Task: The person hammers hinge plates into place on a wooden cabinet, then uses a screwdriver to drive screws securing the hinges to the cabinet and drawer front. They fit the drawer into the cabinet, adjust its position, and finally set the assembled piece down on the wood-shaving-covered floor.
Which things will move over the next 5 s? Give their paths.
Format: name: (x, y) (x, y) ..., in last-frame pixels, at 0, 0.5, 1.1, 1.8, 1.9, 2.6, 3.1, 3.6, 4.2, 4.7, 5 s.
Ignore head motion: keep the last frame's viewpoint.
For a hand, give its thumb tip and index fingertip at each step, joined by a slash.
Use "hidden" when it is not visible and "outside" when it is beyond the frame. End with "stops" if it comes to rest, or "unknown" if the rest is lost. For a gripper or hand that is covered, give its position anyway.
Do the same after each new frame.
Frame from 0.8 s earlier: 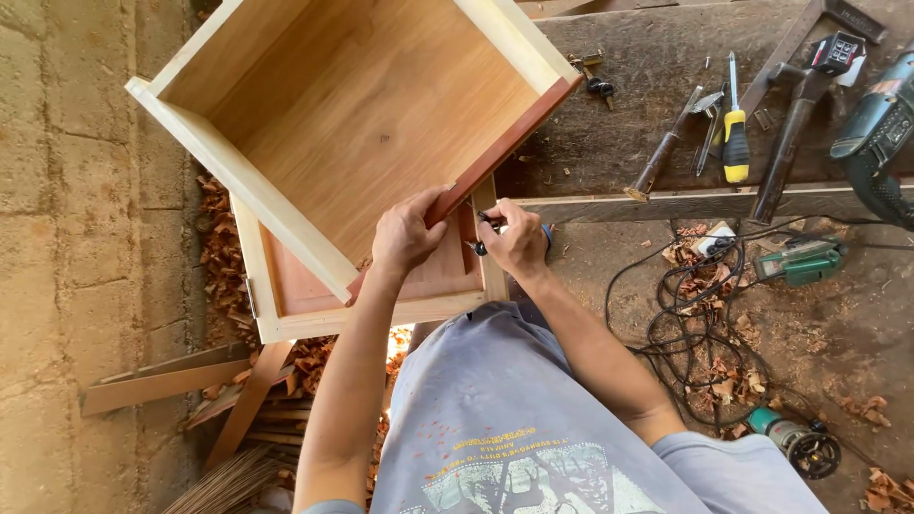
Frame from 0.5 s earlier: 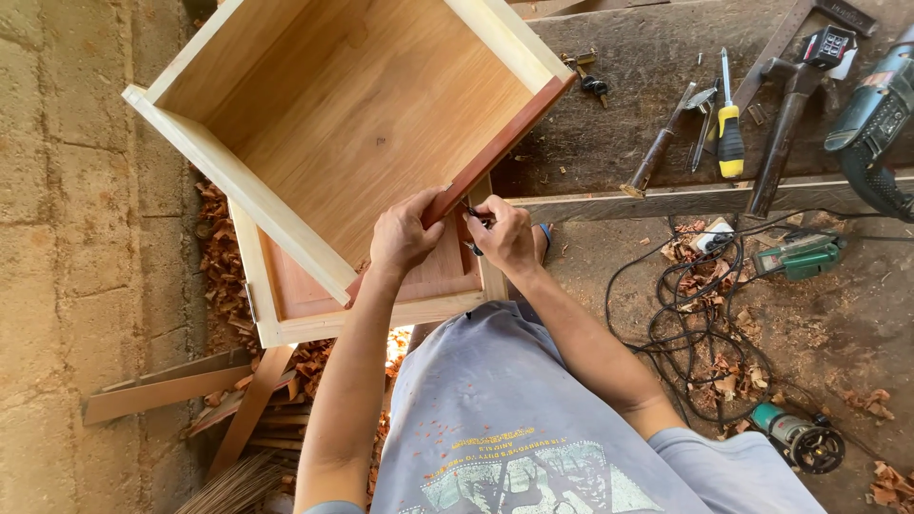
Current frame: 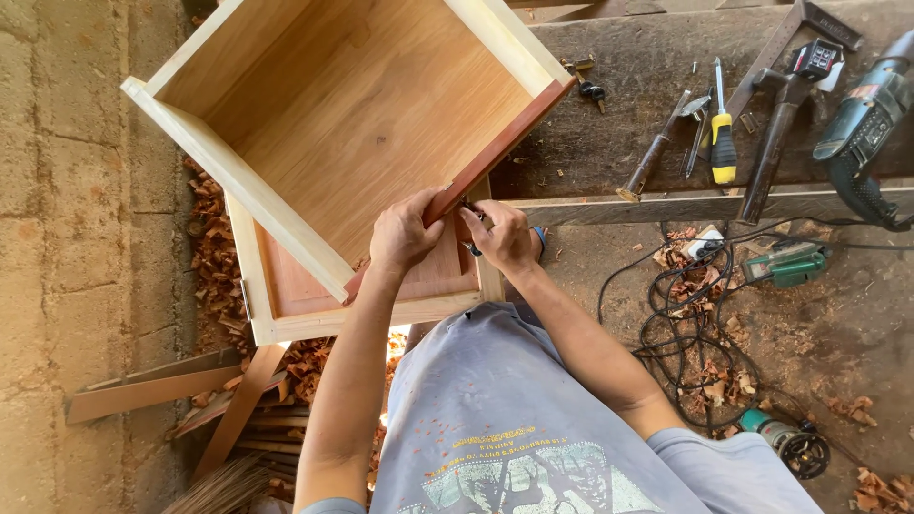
wooden drawer with reddish front and lock: (351, 124) (352, 124) (348, 129) (340, 111) (333, 110) (372, 101) (360, 99) (337, 219) (426, 480) (460, 478) (537, 477)
left hand: (440, 221)/(440, 191) (442, 219)/(443, 191) (440, 220)/(444, 191) (444, 223)/(444, 189) (448, 218)/(447, 187) (429, 227)/(411, 206) (320, 243)/(307, 242) (336, 387)/(326, 385) outside outside outside
right hand: (463, 212)/(474, 207) (473, 199)/(466, 218) (474, 203)/(465, 215) (459, 233)/(482, 203) (470, 236)/(493, 201) (483, 30)/outside (475, 7)/outside (425, 60)/(412, 21) (371, 413)/(323, 411) (362, 405)/(336, 387) (432, 398)/(426, 385)

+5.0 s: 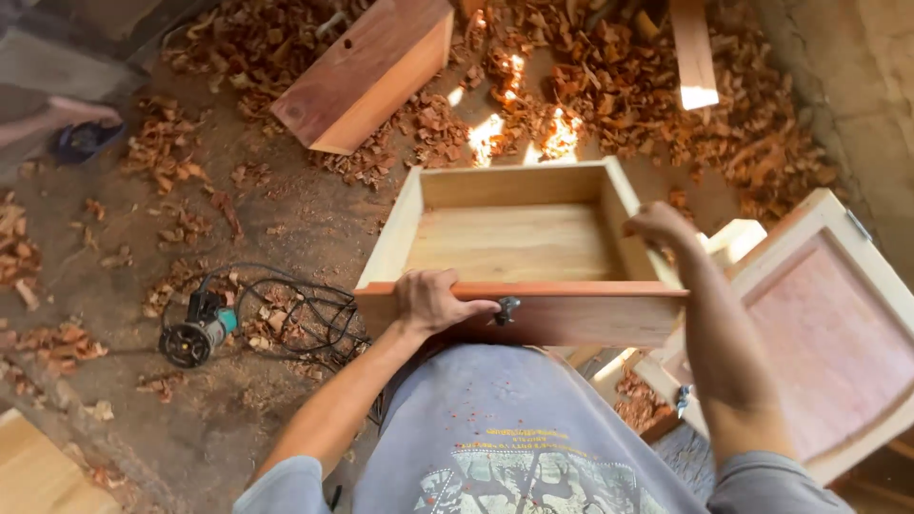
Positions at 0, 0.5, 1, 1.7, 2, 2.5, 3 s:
wooden drawer with reddish front and lock: (517, 260) (476, 279) (492, 223) (547, 175) (563, 162) (560, 182) (560, 179)
left hand: (497, 310)/(443, 303) (473, 303)/(427, 304) (515, 242)/(481, 224) (407, 295)/(395, 287) (423, 274)/(414, 266) (411, 240)/(407, 225) (503, 188)/(520, 153)
right hand: (626, 229)/(636, 233) (576, 240)/(583, 226) (516, 264)/(540, 258) (547, 188)/(566, 198) (566, 168)/(591, 160) (557, 218)/(580, 206) (541, 351)/(534, 348)

